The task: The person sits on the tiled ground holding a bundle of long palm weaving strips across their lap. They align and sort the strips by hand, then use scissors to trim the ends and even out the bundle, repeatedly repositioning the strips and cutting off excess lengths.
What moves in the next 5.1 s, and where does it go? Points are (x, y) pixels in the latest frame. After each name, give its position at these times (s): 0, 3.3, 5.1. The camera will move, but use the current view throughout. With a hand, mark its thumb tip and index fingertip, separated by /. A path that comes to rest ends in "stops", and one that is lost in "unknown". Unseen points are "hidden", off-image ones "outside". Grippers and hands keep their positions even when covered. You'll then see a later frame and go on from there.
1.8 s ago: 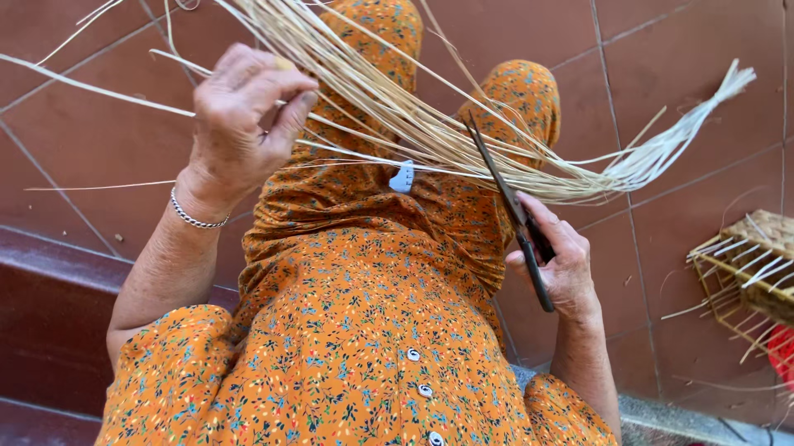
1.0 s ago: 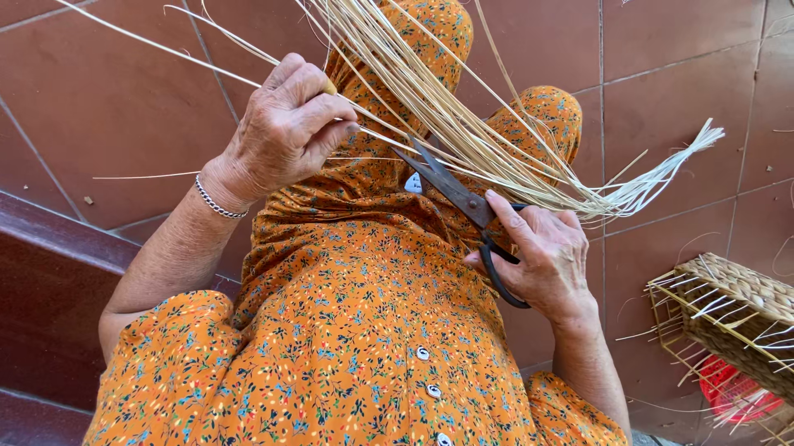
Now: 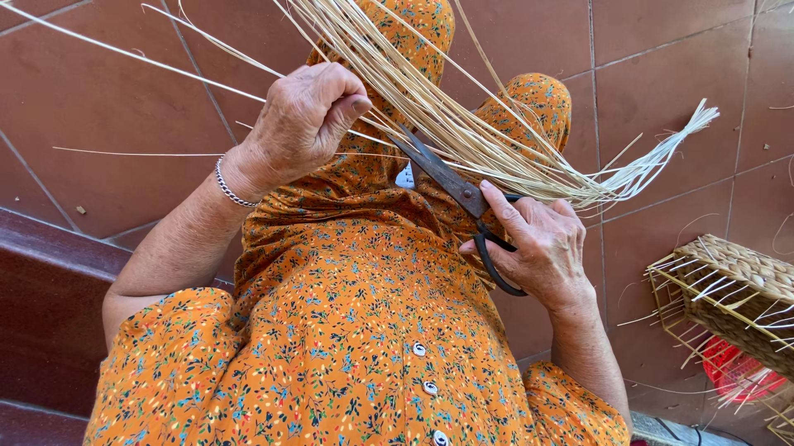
bundle of pale palm strips: (409, 94) outside hidden
large black scissors: (469, 196) outside outside
left hand: (369, 105)/(355, 103) outside unknown
right hand: (461, 246)/(485, 182) outside outside

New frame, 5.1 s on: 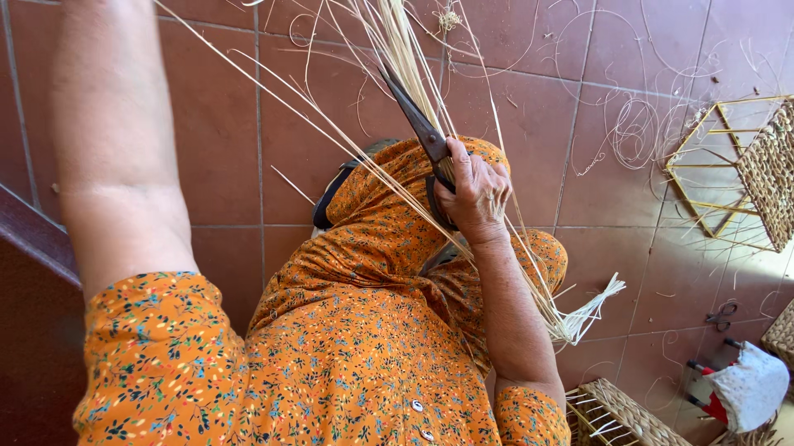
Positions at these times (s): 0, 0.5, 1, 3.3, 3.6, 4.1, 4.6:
bundle of pale palm strips: hidden (405, 66) (405, 66) (405, 66) (430, 183) (414, 228) (460, 277)
large black scissors: (433, 141) (451, 132) (450, 122) (416, 239) (557, 307) (563, 390) (532, 392)
right hand: (436, 168)/(449, 124) (439, 159)/(464, 120) (438, 156)/(466, 118) (459, 291)/(395, 238) (512, 340)/(521, 294) (520, 379)/(547, 370) (508, 391)/(522, 376)

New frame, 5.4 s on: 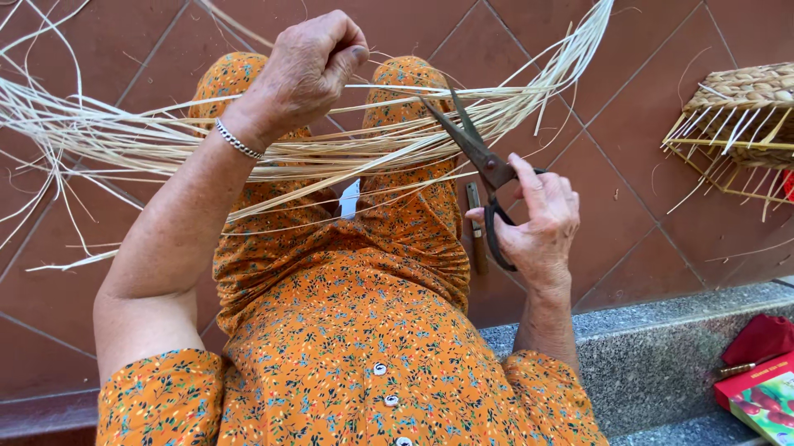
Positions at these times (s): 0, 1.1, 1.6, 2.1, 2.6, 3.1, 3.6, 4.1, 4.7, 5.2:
bundle of pale palm strips: (310, 151) (379, 156) (382, 157) (399, 160) (296, 159) (311, 185) (310, 155) (290, 201) (327, 169) (338, 178)
large black scissors: (491, 167) (545, 156) (598, 175) (582, 190) (574, 162) (505, 182) (545, 201) (547, 199) (512, 204) (519, 205)
left hand: (364, 48)/(357, 46) (437, 49)/(425, 54) (396, 67)/outside (399, 172)/(430, 127) (146, 209)/(158, 193) (270, 240)/(251, 119) (342, 151)/(355, 133) (297, 212)/(306, 175) (444, 98)/(419, 102) (438, 103)/(437, 99)
right hand: (468, 211)/(514, 156) (523, 187)/(561, 151) (584, 183)/(600, 168) (582, 183)/(561, 192) (559, 161)/(567, 141) (483, 202)/(512, 168) (529, 214)/(548, 188) (516, 230)/(561, 193) (492, 237)/(531, 199) (505, 248)/(528, 202)

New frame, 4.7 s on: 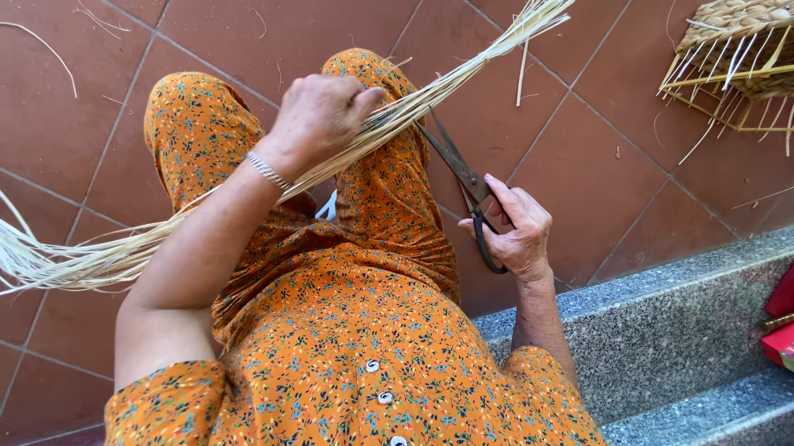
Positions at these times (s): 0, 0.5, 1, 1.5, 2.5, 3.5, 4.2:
bundle of pale palm strips: (285, 183) (298, 190) (300, 189) (294, 198) (292, 182) (281, 195) (257, 204)
large black scissors: (471, 183) (478, 183) (473, 205) (445, 196) (510, 173) (482, 217) (436, 186)
left hand: (379, 94)/(360, 102) (377, 99)/(376, 96) (393, 113)/(387, 110) (387, 99)/(383, 98) (487, 65)/(481, 16) (429, 85)/(425, 85) (394, 86)/(387, 89)
right hand: (459, 219)/(489, 175) (470, 229)/(489, 179) (482, 238)/(472, 192) (503, 207)/(422, 200) (506, 195)/(503, 168) (478, 257)/(480, 205) (500, 199)/(409, 194)

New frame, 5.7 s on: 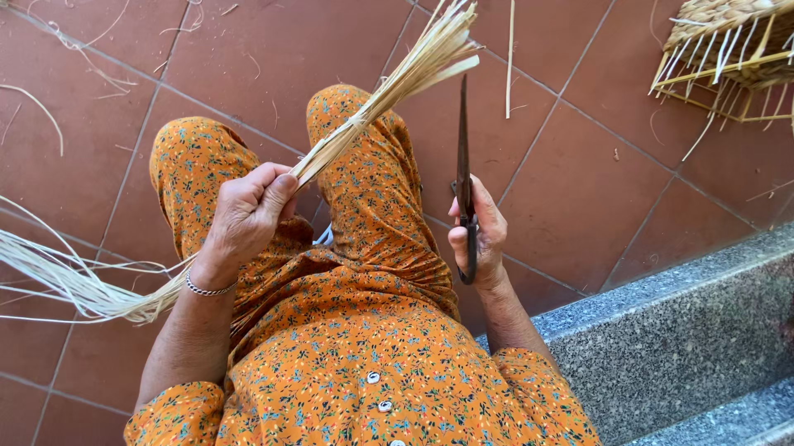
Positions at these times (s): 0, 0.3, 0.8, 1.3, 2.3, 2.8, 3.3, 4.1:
bundle of pale palm strips: (254, 217) (253, 212) (249, 224) (235, 226) (247, 229) (235, 225) (238, 225) (248, 224)
large black scissors: (464, 186) (465, 195) (453, 187) (472, 161) (464, 197) (492, 172) (407, 205) (483, 132)
left hand: (292, 179)/(300, 185) (298, 177)/(301, 181) (317, 179)/(312, 168) (318, 156)/(317, 149) (331, 162)/(330, 159) (318, 141)/(311, 144) (322, 147)/(316, 148) (343, 159)/(349, 147)
right hand: (453, 231)/(468, 172) (443, 233)/(468, 173) (429, 234)/(462, 177) (451, 168)/(480, 146) (440, 206)/(475, 176) (480, 182)/(482, 167) (455, 223)/(392, 213) (454, 144)/(460, 123)

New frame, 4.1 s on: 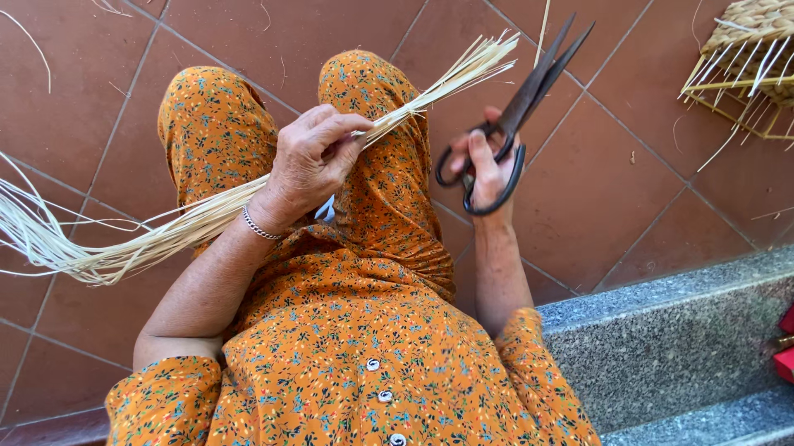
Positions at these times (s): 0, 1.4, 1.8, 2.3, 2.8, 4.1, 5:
bundle of pale palm strips: (248, 198) (268, 199) (264, 199) (257, 201) (255, 206) (244, 212) (242, 217)
large black scissors: (510, 124) (521, 99) (519, 97) (516, 96) (512, 98) (500, 102) (494, 107)
left hand: (358, 137)/(366, 124) (378, 156)/(397, 135) (392, 144)/(397, 133) (364, 154)/(362, 147) (376, 146)/(373, 143) (338, 172)/(335, 165) (315, 194)/(312, 183)
right hand: (478, 133)/(485, 110) (449, 104)/(476, 78) (446, 103)/(472, 78) (446, 103)/(470, 77) (439, 104)/(460, 87) (424, 118)/(446, 95) (407, 136)/(427, 108)

